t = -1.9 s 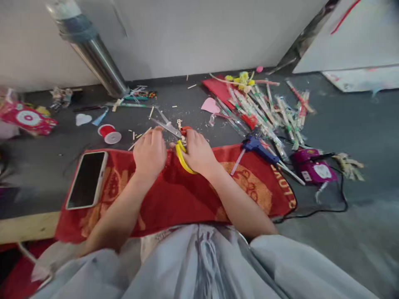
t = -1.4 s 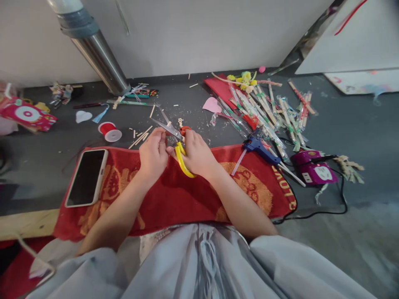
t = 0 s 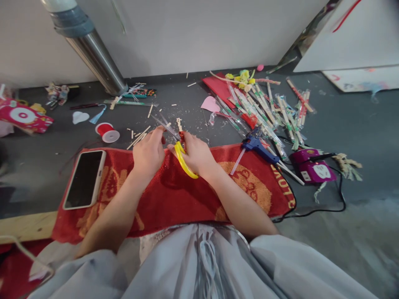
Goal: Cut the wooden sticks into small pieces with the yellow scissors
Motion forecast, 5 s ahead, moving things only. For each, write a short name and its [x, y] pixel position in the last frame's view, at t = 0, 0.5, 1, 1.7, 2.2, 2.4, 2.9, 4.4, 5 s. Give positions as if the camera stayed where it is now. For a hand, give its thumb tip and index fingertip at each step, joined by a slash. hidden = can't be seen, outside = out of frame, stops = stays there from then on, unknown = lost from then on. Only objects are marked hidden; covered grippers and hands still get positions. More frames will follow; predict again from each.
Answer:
yellow-handled scissors: [178, 142] [187, 132] [180, 136] [181, 135] [176, 140] [174, 142] [174, 144] [190, 127] [189, 126]
long wooden stick: [167, 126] [156, 125] [151, 131] [150, 128] [157, 129] [160, 129] [159, 130] [147, 131] [147, 132]
left hand: [159, 137]/[164, 130] [189, 157]/[176, 138] [204, 174]/[179, 130] [202, 171]/[179, 129] [161, 135]/[160, 124] [159, 133]/[159, 130] [154, 134]/[156, 132] [160, 134]/[152, 144] [162, 136]/[155, 146]
right hand: [166, 144]/[178, 143] [174, 131]/[182, 146] [166, 138]/[171, 148] [167, 137]/[172, 147] [167, 146]/[174, 142] [167, 148]/[174, 146] [166, 150]/[174, 148] [181, 129]/[189, 141] [180, 129]/[188, 141]

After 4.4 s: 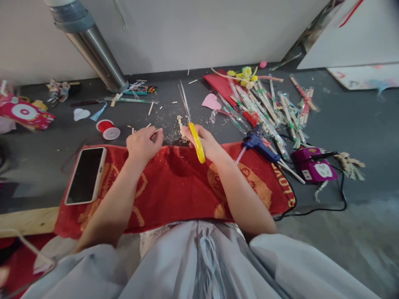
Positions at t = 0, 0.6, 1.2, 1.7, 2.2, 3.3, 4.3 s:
yellow-handled scissors: [191, 124] [190, 123] [190, 123] [193, 121] [198, 118] [192, 123] [178, 140]
long wooden stick: [147, 127] [147, 129] [147, 129] [147, 129] [147, 129] [161, 125] [166, 127]
left hand: [160, 131]/[152, 142] [162, 134]/[155, 144] [163, 135]/[157, 140] [164, 138]/[159, 141] [162, 140]/[160, 143] [163, 132]/[166, 123] [163, 134]/[166, 141]
right hand: [181, 126]/[189, 138] [180, 126]/[188, 138] [181, 127]/[188, 138] [184, 123]/[190, 137] [186, 118]/[190, 130] [182, 127]/[192, 136] [170, 147]/[183, 135]

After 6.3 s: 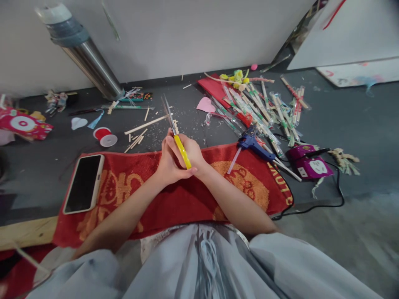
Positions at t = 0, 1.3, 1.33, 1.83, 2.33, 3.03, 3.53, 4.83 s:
yellow-handled scissors: [175, 135] [174, 142] [174, 142] [174, 144] [177, 139] [174, 137] [177, 135] [169, 133]
long wooden stick: [147, 125] [157, 133] [158, 133] [159, 133] [155, 127] [145, 128] [149, 122] [144, 117]
left hand: [195, 173]/[176, 133] [156, 137]/[160, 143] [156, 137]/[160, 144] [155, 140]/[159, 143] [163, 141]/[160, 134] unknown
right hand: [163, 136]/[171, 148] [162, 151]/[177, 139] [162, 151]/[177, 140] [163, 149]/[178, 144] [165, 141]/[177, 143] [162, 140]/[166, 147] [163, 137]/[169, 146] [156, 153]/[164, 147]

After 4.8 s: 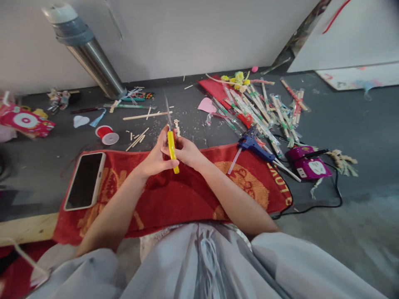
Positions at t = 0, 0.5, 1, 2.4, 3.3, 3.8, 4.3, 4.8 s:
yellow-handled scissors: [171, 132] [171, 131] [173, 130] [171, 140] stops
long wooden stick: [147, 115] [148, 115] [149, 116] [151, 130] [152, 131] stops
left hand: [178, 165]/[175, 122] [176, 166]/[176, 125] [165, 144]/[165, 122] [153, 131]/[158, 138] [153, 134]/[156, 143] [154, 135]/[157, 145] [154, 136]/[155, 146] [154, 140]/[156, 145]
right hand: [158, 151]/[166, 146] [160, 150]/[166, 145] [166, 147]/[171, 143] [165, 152]/[173, 137] [165, 152]/[173, 139] [166, 151]/[174, 139] stops

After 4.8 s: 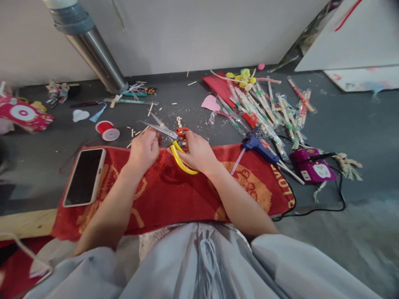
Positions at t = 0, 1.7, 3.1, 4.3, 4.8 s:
left hand: [156, 137]/[158, 143] [198, 171]/[178, 130] [160, 136]/[161, 128] [159, 130]/[161, 130] [159, 130]/[162, 129]

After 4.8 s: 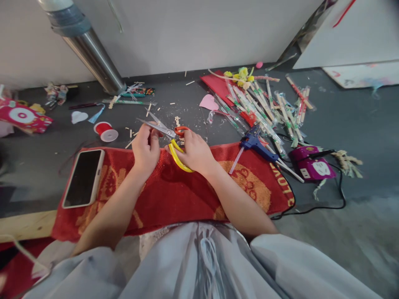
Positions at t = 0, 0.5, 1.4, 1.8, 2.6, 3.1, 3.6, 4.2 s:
yellow-handled scissors: [174, 138] [175, 138] [179, 134] [179, 131] [174, 132] [175, 131] [174, 137] [173, 139]
long wooden stick: [152, 127] [153, 129] [158, 125] [152, 121] [146, 123] [146, 121] [156, 122] [152, 128]
left hand: [157, 130]/[160, 129] [156, 131]/[160, 135] [167, 143]/[161, 131] [195, 170]/[174, 128] [196, 167]/[176, 129] [194, 165]/[174, 129] [156, 134]/[157, 125] [156, 132]/[161, 136]
right hand: [165, 146]/[178, 138] [164, 147]/[179, 138] [169, 139]/[181, 141] [168, 133]/[174, 146] [162, 136]/[170, 148] [165, 135]/[173, 145] [164, 144]/[177, 135] [162, 148]/[176, 138]

